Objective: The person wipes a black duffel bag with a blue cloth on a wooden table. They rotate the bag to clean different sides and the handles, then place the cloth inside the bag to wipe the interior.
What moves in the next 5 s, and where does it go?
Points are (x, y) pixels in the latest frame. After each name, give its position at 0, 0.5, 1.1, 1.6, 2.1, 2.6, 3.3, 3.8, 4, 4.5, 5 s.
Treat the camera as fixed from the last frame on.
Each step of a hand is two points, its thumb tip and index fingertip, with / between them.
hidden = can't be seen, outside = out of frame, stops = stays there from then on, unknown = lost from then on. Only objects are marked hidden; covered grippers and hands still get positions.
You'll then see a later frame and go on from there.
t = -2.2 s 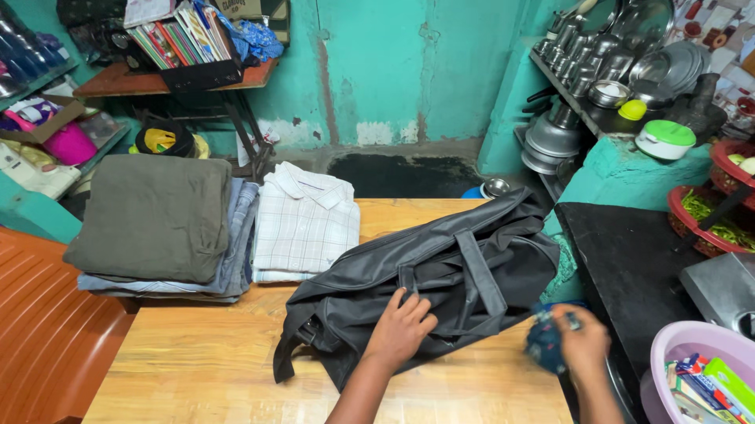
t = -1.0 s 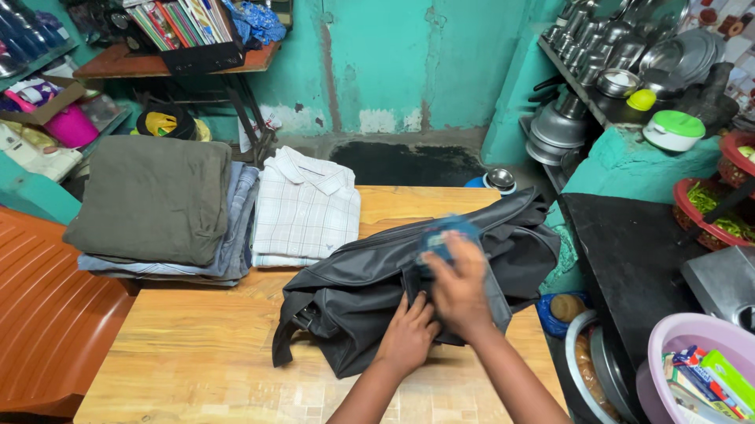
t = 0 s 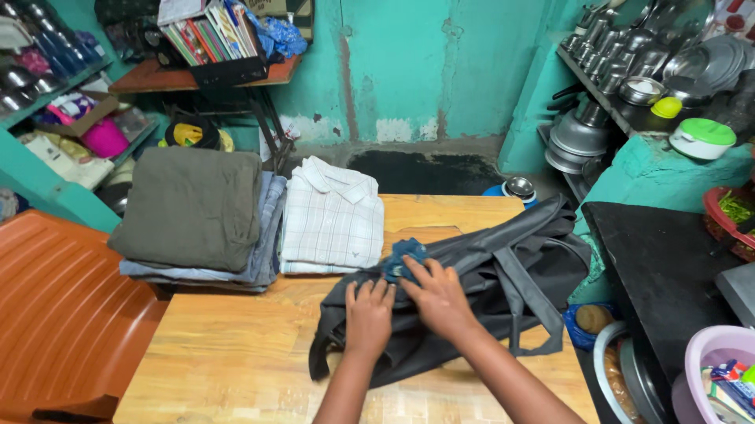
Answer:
black duffel bag: (458, 286) (458, 283) (450, 288) (469, 276) (456, 270) (439, 232) (463, 230) (462, 232) (462, 231) (454, 233) (448, 234)
blue patterned cloth: (403, 260) (418, 253) (563, 242) (538, 337) (602, 217) (602, 174) (559, 261) (545, 266) (446, 280) (502, 328) (430, 305)
left hand: (388, 302)/(391, 285) (392, 313)/(394, 293) (391, 300)/(393, 286) (373, 243)/(356, 248) (343, 228)/(332, 241) (370, 251)/(362, 257) (420, 258)/(402, 248) (443, 275)/(438, 251) (423, 257)/(430, 246) (424, 270)/(419, 245) (423, 275)/(413, 250)
right hand: (424, 288)/(408, 273) (426, 286)/(415, 269) (584, 250)/(573, 231) (564, 298)/(547, 309) (599, 224)/(610, 221) (603, 195)/(601, 185) (537, 260)/(551, 259) (532, 282)/(552, 268) (450, 318)/(438, 289) (495, 336)/(509, 326) (437, 334)/(425, 293)

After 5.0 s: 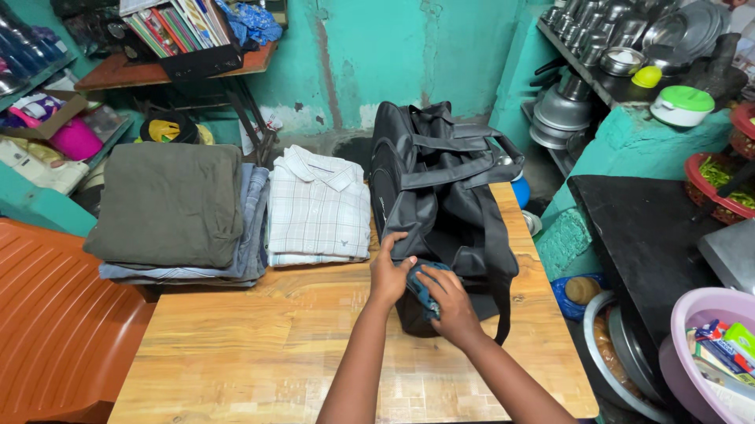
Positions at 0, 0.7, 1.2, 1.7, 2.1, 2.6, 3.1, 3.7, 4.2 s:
black duffel bag: (439, 214) (440, 212) (444, 215) (458, 212) (460, 208) (451, 210) (442, 210) stops
blue patterned cloth: (425, 286) (423, 283) (453, 308) (468, 286) (483, 269) (507, 272) (462, 272) (437, 302) (442, 298)
left hand: (415, 258)/(405, 233) (417, 284)/(399, 235) (416, 281)/(415, 250) (431, 293)/(420, 253) (437, 289)/(451, 253) (440, 286)/(439, 252) (435, 292)/(434, 257) (431, 292)/(428, 258) (429, 292)/(426, 257)
right hand: (434, 315)/(419, 275) (422, 295)/(417, 266) (465, 325)/(444, 300) (466, 283)/(461, 274) (486, 257)/(481, 254) (511, 261)/(518, 246) (462, 290)/(456, 260) (447, 314)/(443, 282) (450, 311)/(448, 282)

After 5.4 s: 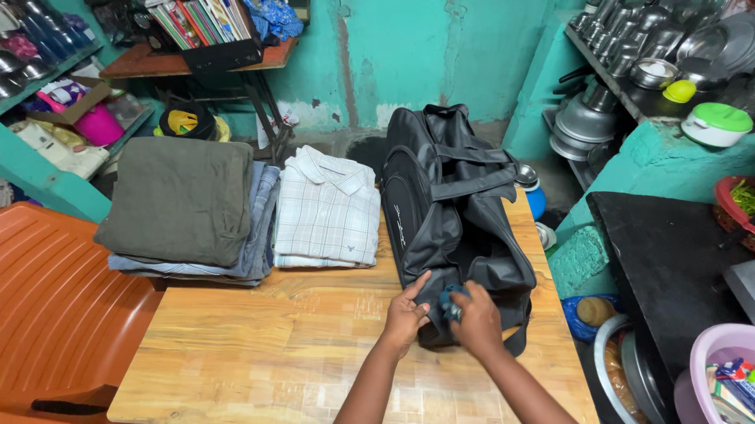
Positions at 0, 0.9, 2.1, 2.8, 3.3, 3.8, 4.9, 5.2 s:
black duffel bag: (452, 221) (453, 222) (452, 224) (453, 221) (456, 221) (450, 216) (444, 207) (449, 205)
blue patterned cloth: (451, 303) (430, 305) (439, 308) (479, 348) (487, 332) (448, 295) (452, 311) (448, 296)
left hand: (430, 307)/(430, 272) (431, 308)/(430, 271) (426, 313)/(427, 276) (436, 309)/(430, 273) (449, 320)/(410, 287) (433, 282)/(435, 294) (421, 255)/(425, 271) (424, 256)/(430, 273)
right hand: (452, 325)/(448, 297) (438, 317)/(427, 292) (449, 321)/(440, 293) (482, 353)/(477, 326) (486, 336)/(488, 314) (455, 316)/(441, 282) (462, 321)/(456, 301) (449, 311)/(447, 281)

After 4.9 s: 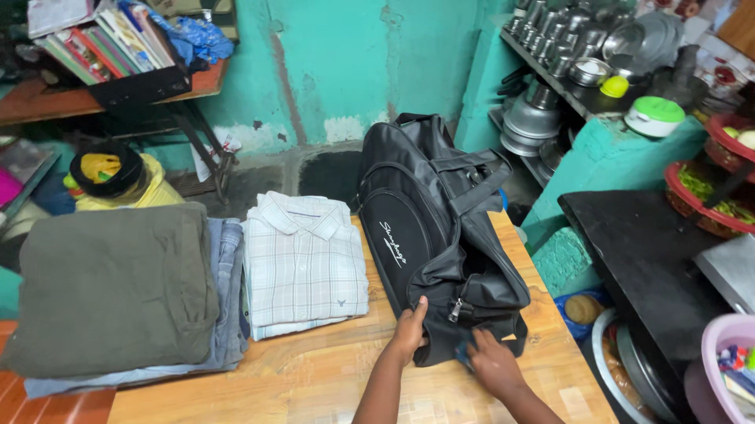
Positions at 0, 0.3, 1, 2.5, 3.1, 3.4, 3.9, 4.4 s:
black duffel bag: (436, 239) (443, 237) (438, 236) (459, 238) (453, 233) (451, 232) (448, 240) (436, 245)
blue patterned cloth: (466, 352) (464, 342) (489, 386) (513, 345) (553, 325) (521, 341) (538, 296) (504, 314)
left hand: (423, 297)/(426, 310) (427, 299)/(434, 314) (421, 307)/(426, 328) (476, 330)/(468, 317) (504, 312)/(482, 288) (511, 303)/(481, 292) (472, 279)/(476, 281) (463, 288)/(471, 293)
right hand: (479, 363)/(468, 341) (469, 359)/(460, 326) (484, 377)/(477, 356) (513, 349)/(513, 329) (552, 320)/(560, 307) (523, 346)/(522, 322) (539, 300)/(541, 280) (499, 329)/(494, 306)

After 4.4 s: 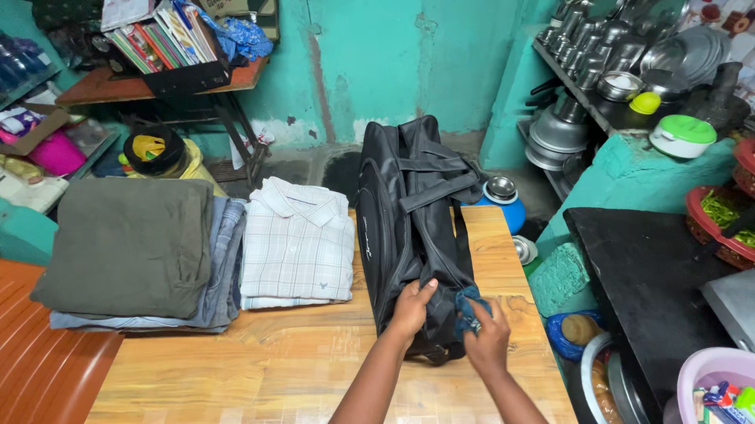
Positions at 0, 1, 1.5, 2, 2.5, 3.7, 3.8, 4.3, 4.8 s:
black duffel bag: (415, 236) (420, 232) (420, 227) (418, 225) (417, 222) (415, 212) stops
blue patterned cloth: (470, 310) (475, 318) (461, 338) (461, 305) (457, 312) (452, 315) (454, 325) (464, 306) (464, 302)
left hand: (434, 280)/(443, 286) (439, 288)/(437, 286) (426, 313)/(443, 288) (415, 309)/(434, 278) (417, 310)/(425, 272) stops
right hand: (463, 323)/(461, 300) (479, 318)/(478, 304) (469, 355)/(456, 333) (457, 331)/(454, 304) (456, 331)/(456, 306) (458, 331)/(451, 313) (461, 338)/(457, 320) (459, 317)/(459, 299) (462, 322)/(460, 295)

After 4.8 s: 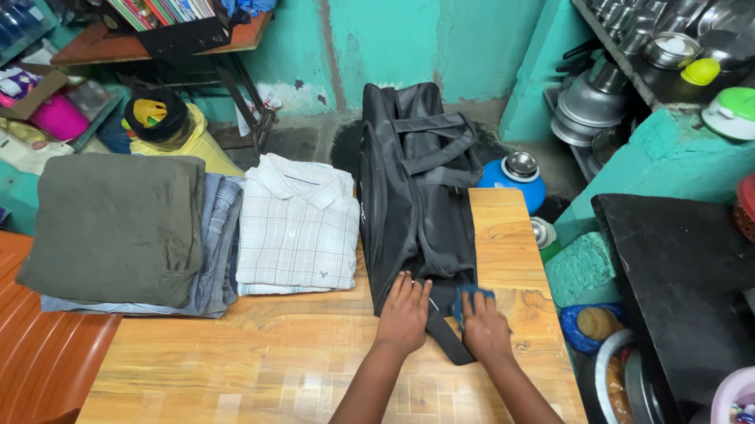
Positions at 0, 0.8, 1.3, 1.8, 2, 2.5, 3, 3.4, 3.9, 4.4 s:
blue patterned cloth: (470, 302) (458, 294) (466, 330) (441, 309) (455, 330) (457, 307) (466, 300) (461, 313) (448, 307) (460, 288)
left hand: (419, 314)/(426, 276) (419, 323)/(425, 282) (417, 328)/(424, 284) (416, 326)/(422, 287) (417, 328)/(423, 288) (418, 328)/(425, 292) (418, 334)/(423, 291) stops
right hand: (466, 323)/(465, 294) (464, 318)/(456, 289) (475, 337)/(467, 319) (454, 336)/(443, 309) (460, 340)/(462, 321) (458, 317)/(450, 293) (475, 319)/(470, 294) (472, 323)/(466, 310) (449, 324)/(447, 298) (464, 316)/(459, 288)

